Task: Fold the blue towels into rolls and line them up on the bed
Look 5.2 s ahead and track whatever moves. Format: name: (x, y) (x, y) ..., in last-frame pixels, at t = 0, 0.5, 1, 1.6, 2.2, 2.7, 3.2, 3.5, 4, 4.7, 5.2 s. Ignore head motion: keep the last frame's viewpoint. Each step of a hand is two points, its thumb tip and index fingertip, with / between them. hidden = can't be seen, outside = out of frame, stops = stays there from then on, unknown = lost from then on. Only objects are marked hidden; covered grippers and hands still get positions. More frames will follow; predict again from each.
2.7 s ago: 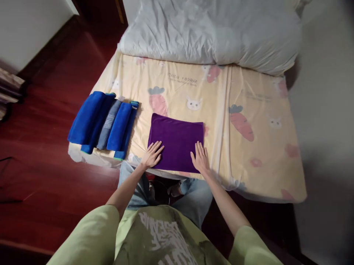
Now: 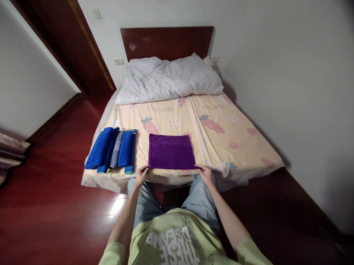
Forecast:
left hand: (149, 167)/(150, 166) (150, 168)/(151, 167) (148, 165)/(148, 165) (148, 161)/(147, 160) (148, 162)/(148, 161) (147, 160)/(147, 160) (149, 160)/(148, 159) (155, 166)/(157, 161) (149, 167)/(155, 162) (148, 166)/(149, 164) (148, 158)/(148, 159)
right hand: (199, 170)/(195, 166) (198, 172)/(193, 171) (198, 166)/(196, 165) (196, 160)/(195, 160) (196, 159)/(195, 159) (197, 158)/(196, 158) (195, 159)/(196, 157) (191, 165)/(188, 160) (195, 166)/(188, 161) (195, 165)/(193, 162) (193, 157)/(195, 161)

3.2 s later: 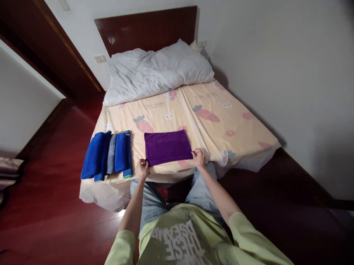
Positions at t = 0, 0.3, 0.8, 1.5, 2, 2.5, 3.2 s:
left hand: (147, 161)/(146, 160) (153, 166)/(155, 161) (147, 169)/(153, 162) (147, 167)/(148, 165) (145, 159)/(146, 159) (145, 160)/(145, 159) (150, 164)/(153, 158)
right hand: (193, 152)/(193, 150) (190, 160)/(186, 155) (194, 160)/(186, 156) (193, 159)/(191, 157) (191, 152)/(193, 155) (190, 152)/(193, 155) (190, 156)/(186, 150)

